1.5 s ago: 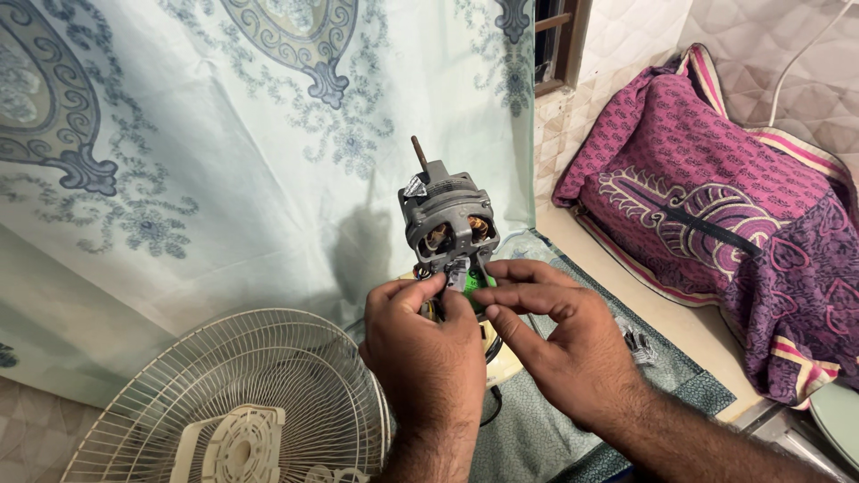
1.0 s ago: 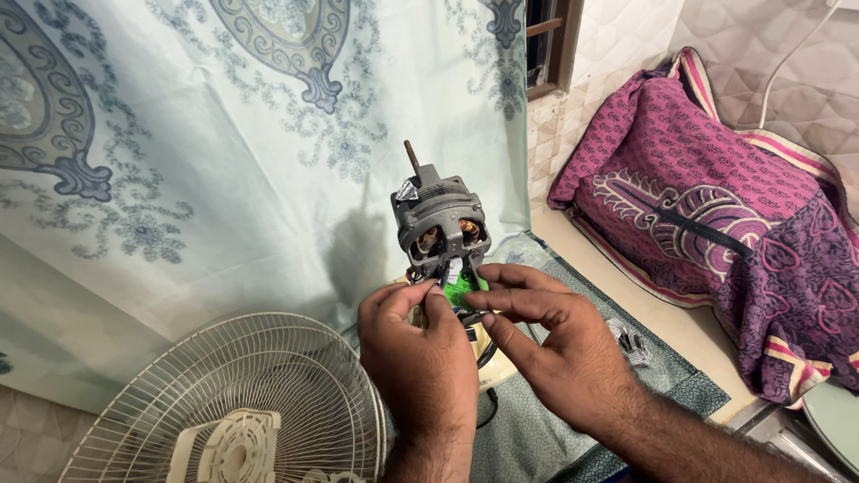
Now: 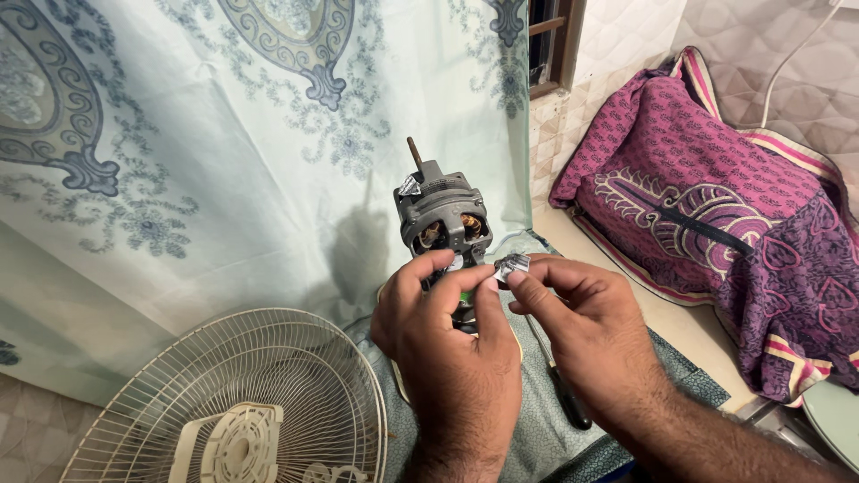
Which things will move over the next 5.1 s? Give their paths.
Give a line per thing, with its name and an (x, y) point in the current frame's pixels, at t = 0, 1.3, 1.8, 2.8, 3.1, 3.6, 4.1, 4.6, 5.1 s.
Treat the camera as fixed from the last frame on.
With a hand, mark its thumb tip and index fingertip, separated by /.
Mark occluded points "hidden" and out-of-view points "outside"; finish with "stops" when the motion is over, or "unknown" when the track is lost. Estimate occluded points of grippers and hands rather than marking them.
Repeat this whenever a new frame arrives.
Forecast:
crumpled silver foil strip: (511, 266) (544, 275) (564, 274) (628, 263) (626, 282) (622, 319) (614, 322) stops
left hand: (492, 286)/(486, 277) (527, 288)/(523, 270) (552, 290)/(545, 271) (582, 278)/(584, 260) (580, 273)/(581, 255) (521, 268)/(524, 248) (478, 273)/(473, 254) (436, 291)/(424, 278) (437, 297)/(416, 280)
right hand: (513, 280)/(504, 299) (555, 277)/(542, 274) (575, 266)/(560, 264) (636, 269)/(621, 262) (635, 294)/(624, 290) (626, 332)/(625, 333) (628, 307)/(628, 304) (558, 266)/(550, 265) (481, 302)/(474, 280)

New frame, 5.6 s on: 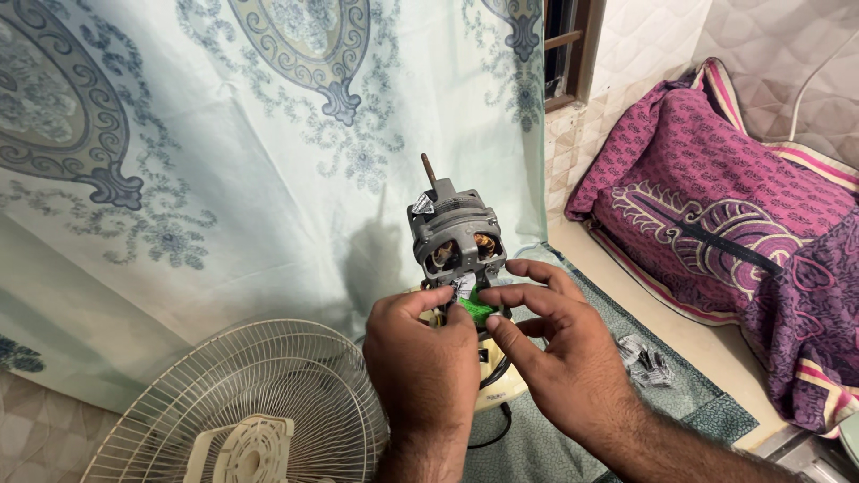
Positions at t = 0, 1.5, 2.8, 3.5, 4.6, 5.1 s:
silver and white foil scrap: (464, 286) (497, 295) (529, 296) (531, 297) (603, 336) (616, 373)
left hand: (457, 306)/(444, 295) (473, 300)/(459, 289) (514, 297)/(512, 300) (521, 299)/(515, 310) (463, 321)/(452, 289) (467, 318)/(471, 295)
right hand: (491, 324)/(483, 297) (501, 318)/(503, 316) (530, 305)/(520, 302) (537, 305)/(526, 306) (632, 339)/(616, 337) (644, 343)/(643, 343)

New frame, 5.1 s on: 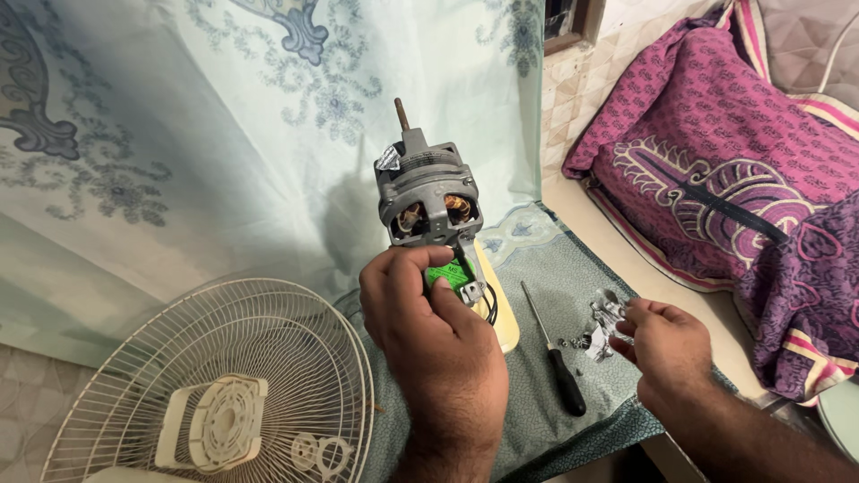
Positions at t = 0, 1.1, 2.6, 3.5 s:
silver and white foil scrap: (600, 338) hidden (630, 350) (630, 350)
left hand: (438, 287)/(443, 263) (450, 287)/(423, 254) (457, 285)/(457, 272) (456, 284)/(454, 277)
right hand: (631, 309)/(630, 309) (534, 276)/(524, 278) (490, 293)/(476, 308) (491, 293)/(478, 305)

